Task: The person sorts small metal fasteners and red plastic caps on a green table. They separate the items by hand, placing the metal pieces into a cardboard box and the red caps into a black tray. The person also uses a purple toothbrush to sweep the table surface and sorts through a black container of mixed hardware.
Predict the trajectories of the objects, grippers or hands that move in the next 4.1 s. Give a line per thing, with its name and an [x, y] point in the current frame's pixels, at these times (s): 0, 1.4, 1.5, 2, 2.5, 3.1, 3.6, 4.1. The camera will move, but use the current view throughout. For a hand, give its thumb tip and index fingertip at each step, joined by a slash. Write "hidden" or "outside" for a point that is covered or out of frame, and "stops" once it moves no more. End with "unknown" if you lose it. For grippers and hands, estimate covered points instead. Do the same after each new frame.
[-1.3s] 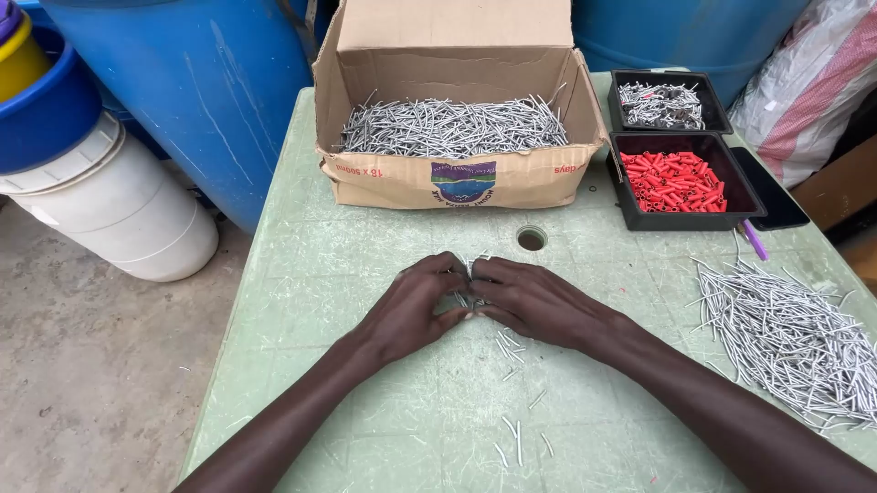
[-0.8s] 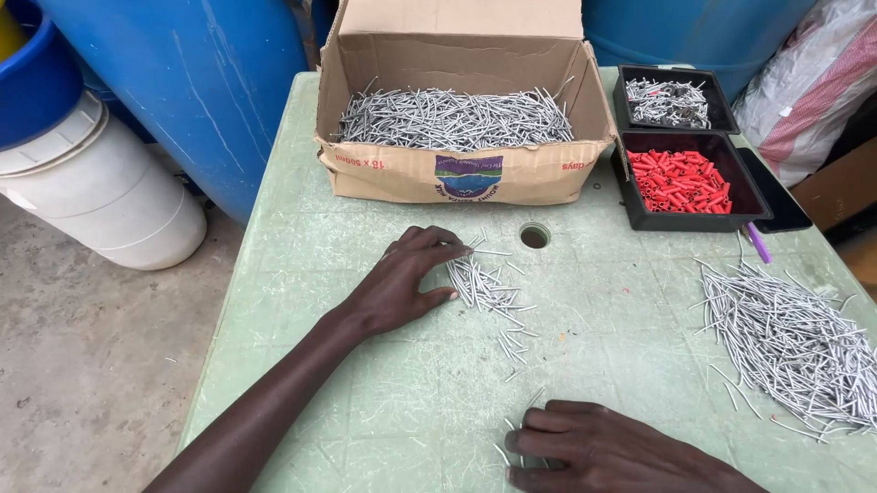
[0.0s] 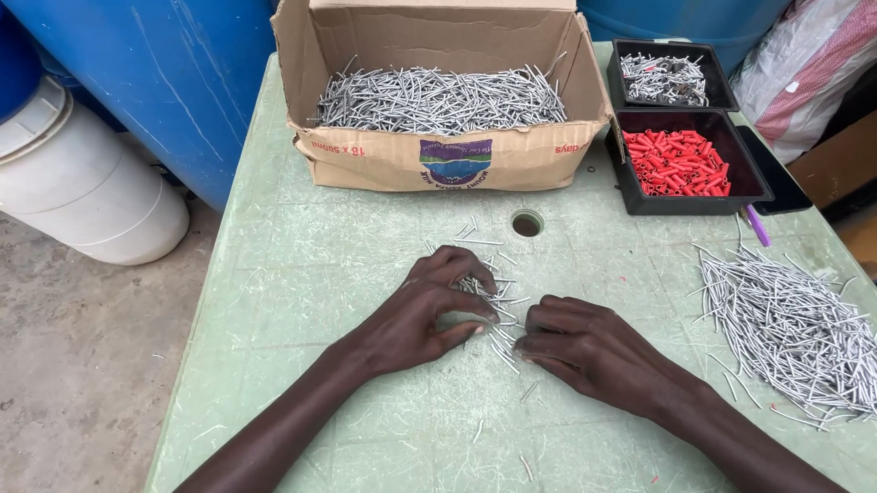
single grey metal pin: hidden [528, 299] [587, 266] hidden hidden hidden hidden hidden
left hand: [486, 330]/[500, 324] [448, 290]/[463, 290] [453, 291]/[470, 291] [460, 295]/[477, 289] [461, 296]/[478, 288] [451, 291]/[470, 279] [454, 287]/[461, 283] [493, 347]/[477, 347]
right hand: [520, 355]/[522, 354] [528, 296]/[527, 297] [591, 264]/[580, 265] [786, 303]/[776, 298] [842, 284]/[829, 276] [565, 473]/[551, 450] [522, 389]/[538, 396] [499, 365]/[524, 375]

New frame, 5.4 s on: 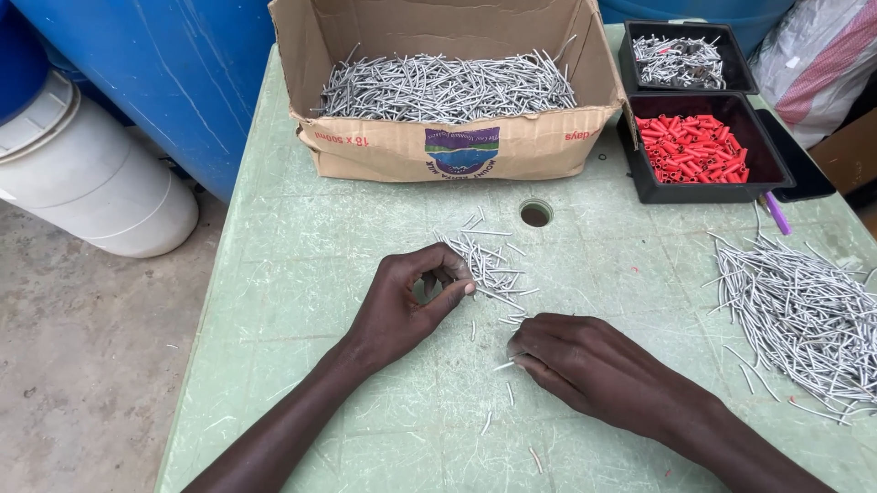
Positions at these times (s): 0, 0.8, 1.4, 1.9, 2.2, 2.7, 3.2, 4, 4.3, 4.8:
bunch of grey metal pins: [482, 266] [482, 266] [482, 266] [482, 266] [482, 266] [482, 266] [469, 253] [458, 249] [473, 235] [473, 231]
left hand: [475, 284]/[467, 290] [473, 274]/[468, 280] [471, 355]/[468, 348] [494, 413]/[486, 416] [455, 272]/[457, 258] [458, 266]/[475, 236] [448, 252]/[452, 230] [424, 233]/[435, 214] [424, 236]/[435, 216] [422, 241]/[440, 222]
right hand: [513, 364]/[534, 371] [507, 359]/[502, 357] [520, 319]/[499, 302] [539, 461]/[552, 473] [524, 242]/[505, 219] [487, 234]/[483, 246] [468, 278]/[465, 229] [470, 257]/[457, 236] [468, 240]/[458, 233] [467, 231]/[455, 230]

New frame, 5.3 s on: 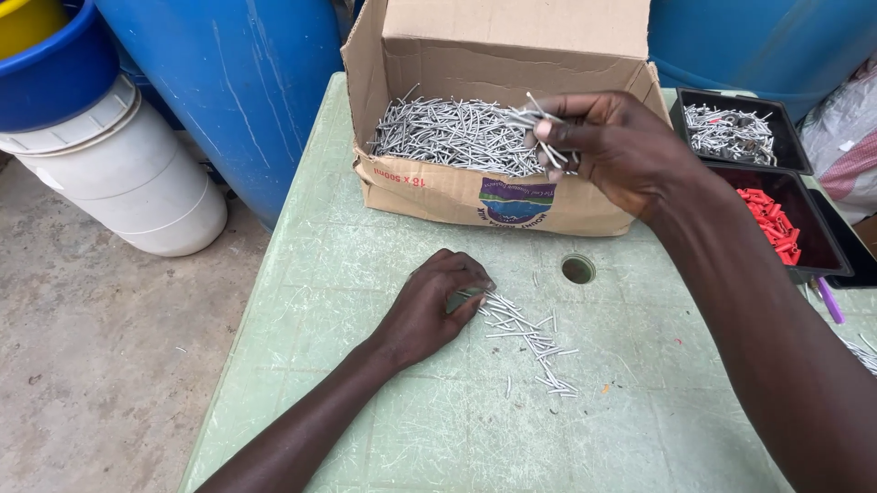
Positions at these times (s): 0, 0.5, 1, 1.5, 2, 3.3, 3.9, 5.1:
small bundle of grey metal pins: [510, 319] [510, 319] [497, 298] [496, 292] [496, 294] [528, 104] hidden hidden
left hand: [482, 298]/[494, 293] [488, 305]/[494, 285] [486, 309]/[496, 290] [491, 295]/[490, 294] [490, 296]/[494, 292] [498, 123]/[524, 91] [533, 352]/[534, 316] [496, 325]/[504, 312]
right hand: [542, 132]/[523, 117] [509, 293]/[506, 269] [512, 314]/[501, 293] [511, 304]/[506, 298] [512, 302]/[504, 295] [535, 107]/[530, 85] [538, 392]/[522, 316] [530, 326]/[524, 319]

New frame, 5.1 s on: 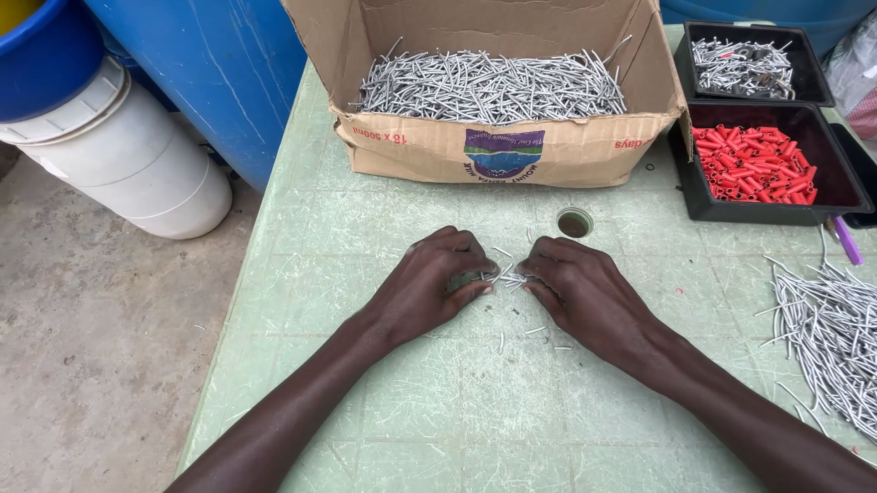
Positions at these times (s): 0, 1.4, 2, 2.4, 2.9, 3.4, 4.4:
left hand: [490, 286]/[498, 273] [510, 357]/[522, 341] [491, 263]/[487, 249] [501, 283]/[499, 262] [511, 95]/[516, 51] [489, 278]/[500, 253] [500, 258]/[508, 253]
right hand: [526, 286]/[521, 279] [543, 333]/[532, 333] [578, 294]/[586, 310] [585, 316]/[595, 331] [563, 83]/[559, 75] [524, 296]/[532, 239] [535, 265]/[529, 256]

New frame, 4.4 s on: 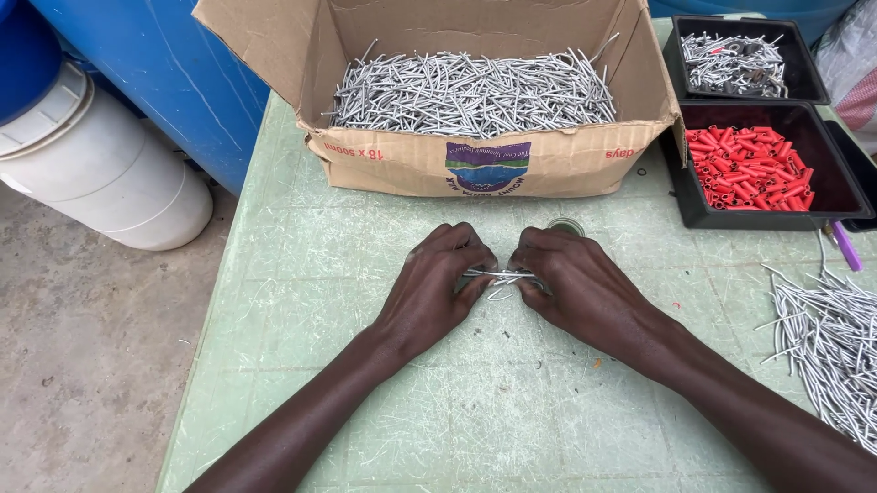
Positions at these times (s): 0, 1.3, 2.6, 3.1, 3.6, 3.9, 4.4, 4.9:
small bundle of grey metal pins: [502, 277] [504, 255] hidden hidden hidden hidden outside hidden
left hand: [486, 279]/[494, 273] [485, 257]/[497, 252] [477, 287]/[492, 272] [477, 280]/[490, 266] [561, 340]/[572, 337] [629, 381]/[642, 378] [542, 307]/[559, 280] [506, 290]/[536, 275]
right hand: [523, 284]/[517, 274] [518, 258]/[495, 260] [535, 284]/[529, 278] [520, 304]/[521, 302] [583, 330]/[589, 342] [637, 396]/[656, 389] outside outside

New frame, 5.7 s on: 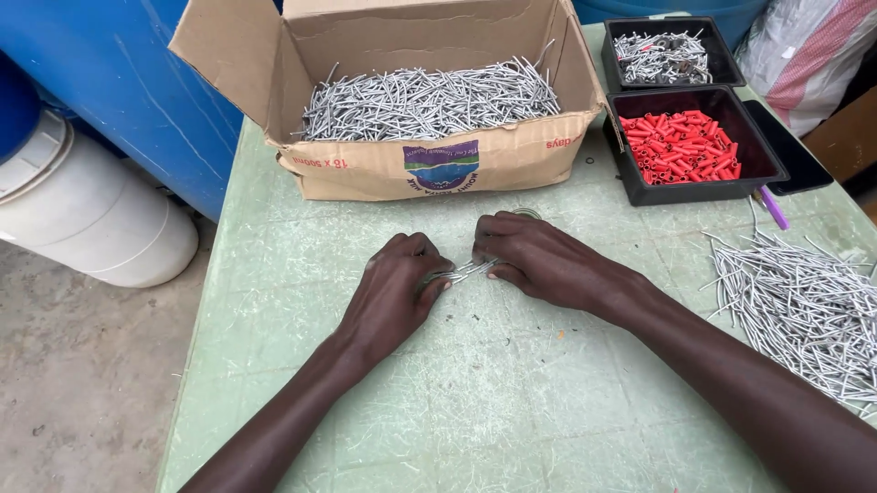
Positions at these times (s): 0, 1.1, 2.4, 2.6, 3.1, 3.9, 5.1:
few short grey metal pins: [466, 271] [480, 276] [477, 277] [485, 275] [470, 277] [465, 122] hidden
left hand: [446, 283]/[452, 274] [458, 281]/[463, 274] [456, 276]/[455, 282] [455, 277]/[460, 280] [449, 279]/[460, 280] [427, 143]/[439, 130] [441, 296]/[439, 297]
right hand: [494, 273]/[479, 263] [488, 272]/[472, 262] [496, 276]/[484, 277] [499, 274]/[485, 272] [498, 273]/[484, 276] [480, 141]/[467, 129] [498, 287]/[481, 280]

